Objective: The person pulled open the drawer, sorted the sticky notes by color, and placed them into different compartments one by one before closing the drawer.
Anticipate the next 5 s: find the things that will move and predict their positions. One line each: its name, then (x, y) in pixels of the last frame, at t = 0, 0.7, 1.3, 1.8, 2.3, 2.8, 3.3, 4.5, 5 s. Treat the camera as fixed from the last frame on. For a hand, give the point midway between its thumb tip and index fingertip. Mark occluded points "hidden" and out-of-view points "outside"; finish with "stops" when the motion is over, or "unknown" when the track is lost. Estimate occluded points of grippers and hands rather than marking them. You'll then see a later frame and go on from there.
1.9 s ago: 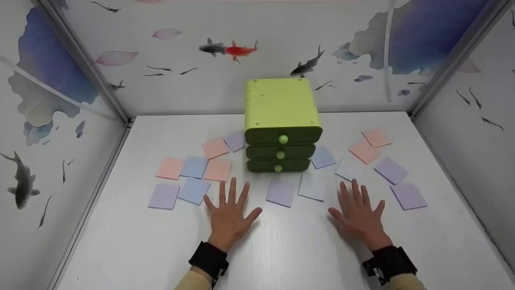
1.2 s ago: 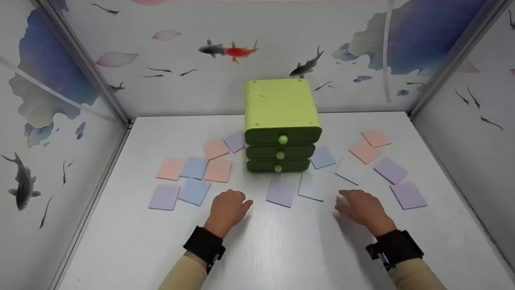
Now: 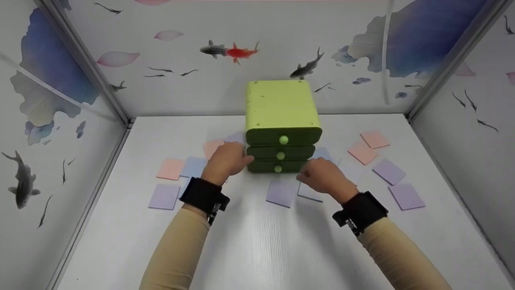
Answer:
dark green drawer with round knob: (284, 136) (284, 136) (283, 135) (284, 138) (286, 144) (287, 150) (287, 153) stops
left hand: (251, 164) (247, 132) (253, 131) stops
right hand: (307, 181) (290, 156) (288, 146) (289, 152) (292, 162) (295, 172) (296, 179) (295, 186) (295, 187)

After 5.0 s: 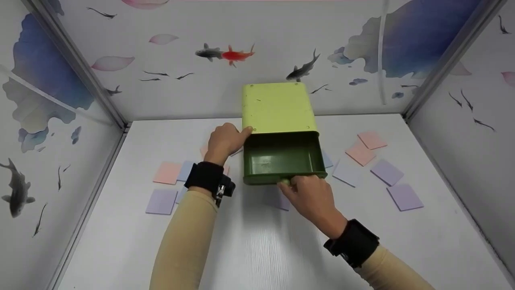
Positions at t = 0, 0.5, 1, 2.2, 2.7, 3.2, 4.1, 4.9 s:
pale blue sticky note pad: (307, 192) (307, 192) (307, 192) (307, 192) (307, 192) (310, 190) (316, 194) (321, 191)
right hand: (292, 191) (305, 204) (331, 201) (342, 184) (325, 187) (316, 189) (328, 193) (334, 183)

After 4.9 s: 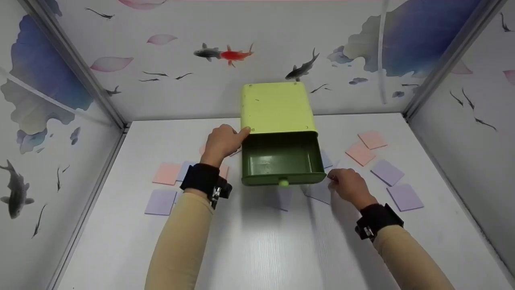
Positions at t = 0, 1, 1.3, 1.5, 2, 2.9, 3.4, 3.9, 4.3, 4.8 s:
pale blue sticky note pad: (319, 192) (327, 192) (325, 192) (323, 192) (319, 195) (323, 199) (329, 203) (335, 197) (345, 175) (340, 144)
right hand: (333, 183) (341, 195) (338, 197) (336, 196) (324, 194) (323, 198) (329, 194) (337, 186) (346, 162) (341, 129)

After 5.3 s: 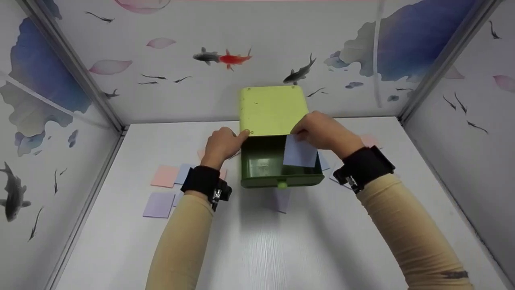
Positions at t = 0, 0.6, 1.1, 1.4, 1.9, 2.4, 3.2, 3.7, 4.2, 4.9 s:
pale blue sticky note pad: (300, 151) (295, 164) stops
right hand: (300, 141) (291, 158) (294, 162) (293, 160) (311, 151) (336, 147) (339, 173) (336, 175) (337, 177) (340, 179)

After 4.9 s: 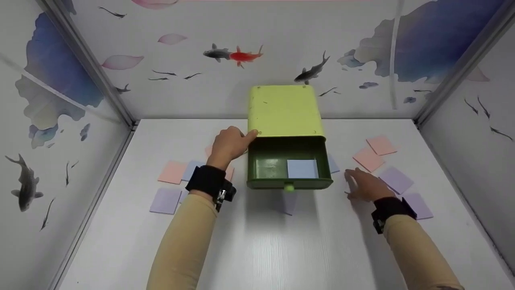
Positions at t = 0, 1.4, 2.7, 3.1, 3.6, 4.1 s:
pale blue sticky note pad: (354, 185) (352, 187) (355, 194) (356, 193) (363, 197) (360, 195)
right hand: (350, 183) (356, 187) (358, 195) (358, 194) (362, 190) (364, 189)

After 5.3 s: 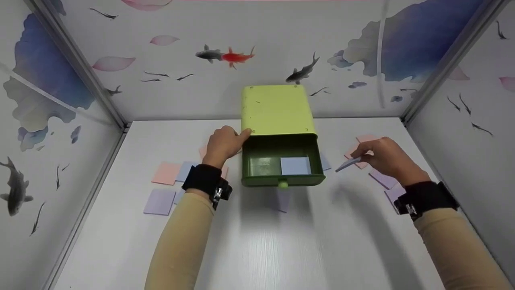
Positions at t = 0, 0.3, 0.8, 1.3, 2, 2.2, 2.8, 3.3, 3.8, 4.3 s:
pale blue sticky note pad: (348, 164) (344, 154) (338, 149) (325, 152) (298, 163) (295, 162) (298, 161) (296, 163) stops
right hand: (358, 162) (355, 150) (351, 145) (337, 149) (309, 160) (307, 161) (309, 165) (308, 166) (309, 165) (326, 157)

